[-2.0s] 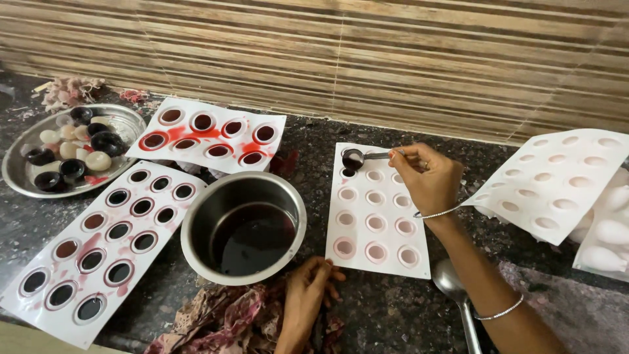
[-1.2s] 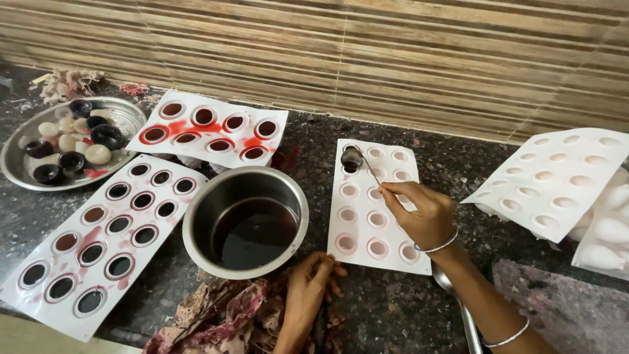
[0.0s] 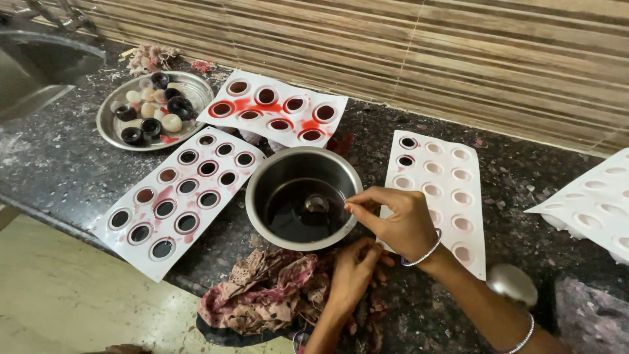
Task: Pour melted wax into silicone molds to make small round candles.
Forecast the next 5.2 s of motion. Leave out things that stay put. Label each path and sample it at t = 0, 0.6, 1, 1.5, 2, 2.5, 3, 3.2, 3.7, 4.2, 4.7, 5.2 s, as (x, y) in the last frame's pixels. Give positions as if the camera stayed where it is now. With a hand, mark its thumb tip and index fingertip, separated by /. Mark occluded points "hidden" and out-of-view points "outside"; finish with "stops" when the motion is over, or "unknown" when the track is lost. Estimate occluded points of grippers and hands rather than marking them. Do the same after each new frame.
small long-handled steel ladle: (332, 205) (346, 196) (373, 179) (443, 138) (450, 142) (444, 143) (444, 143) (445, 148) (444, 167) (440, 166) (432, 171) (429, 180)
right hand: (351, 207)/(351, 201) (397, 168)/(393, 167) (441, 143)/(434, 145) (528, 108)/(523, 115) (508, 123)/(504, 124) (486, 131)/(485, 134) (500, 132)/(494, 132) (510, 134)/(506, 136) (503, 162)/(499, 158) (484, 174)/(482, 171) (472, 196)/(473, 189) (451, 229)/(456, 224)

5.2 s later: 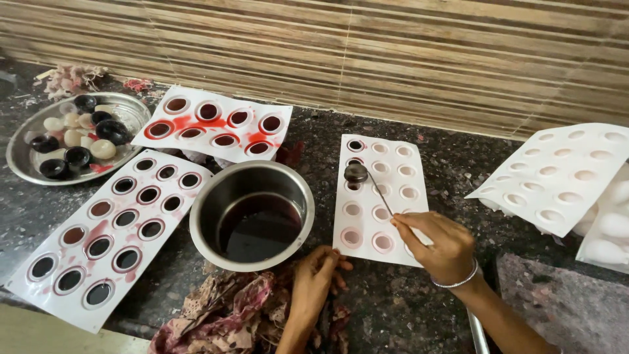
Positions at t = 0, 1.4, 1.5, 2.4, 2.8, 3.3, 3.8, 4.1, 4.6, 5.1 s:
small long-handled steel ladle: (371, 182) (277, 234) (279, 232) (328, 181) (374, 160) (381, 165) (376, 166) (376, 168) (373, 174) (366, 182)
right hand: (395, 227)/(399, 221) (309, 207)/(305, 204) (317, 199)/(312, 197) (386, 140)/(382, 140) (433, 124)/(429, 129) (421, 140)/(421, 144) (411, 151)/(409, 151) (413, 158)/(412, 157) (404, 184)/(407, 178) (392, 207)/(395, 203)

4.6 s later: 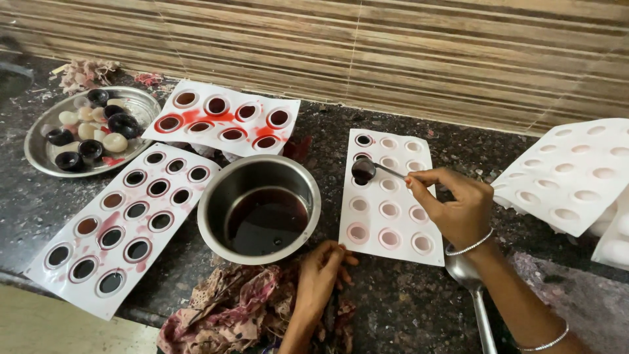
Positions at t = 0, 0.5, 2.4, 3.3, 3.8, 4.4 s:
small long-handled steel ladle: (381, 169) (374, 177) (288, 187) (289, 190) (323, 176) (365, 166)
left hand: (340, 248)/(348, 254) (342, 248)/(351, 256) (346, 239)/(351, 242) (334, 254)/(341, 256) stops
right hand: (413, 179)/(417, 173) (400, 203)/(403, 199) (313, 177)/(309, 174) (318, 154)/(316, 151) (353, 137)/(352, 135) (402, 131)/(399, 130)

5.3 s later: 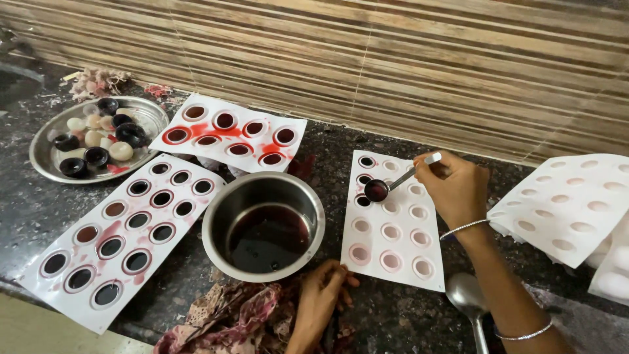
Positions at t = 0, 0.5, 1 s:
small long-handled steel ladle: (394, 184) (387, 184) (380, 189)
right hand: (420, 162)/(418, 159) (401, 168)/(403, 162) (389, 175)/(390, 171)

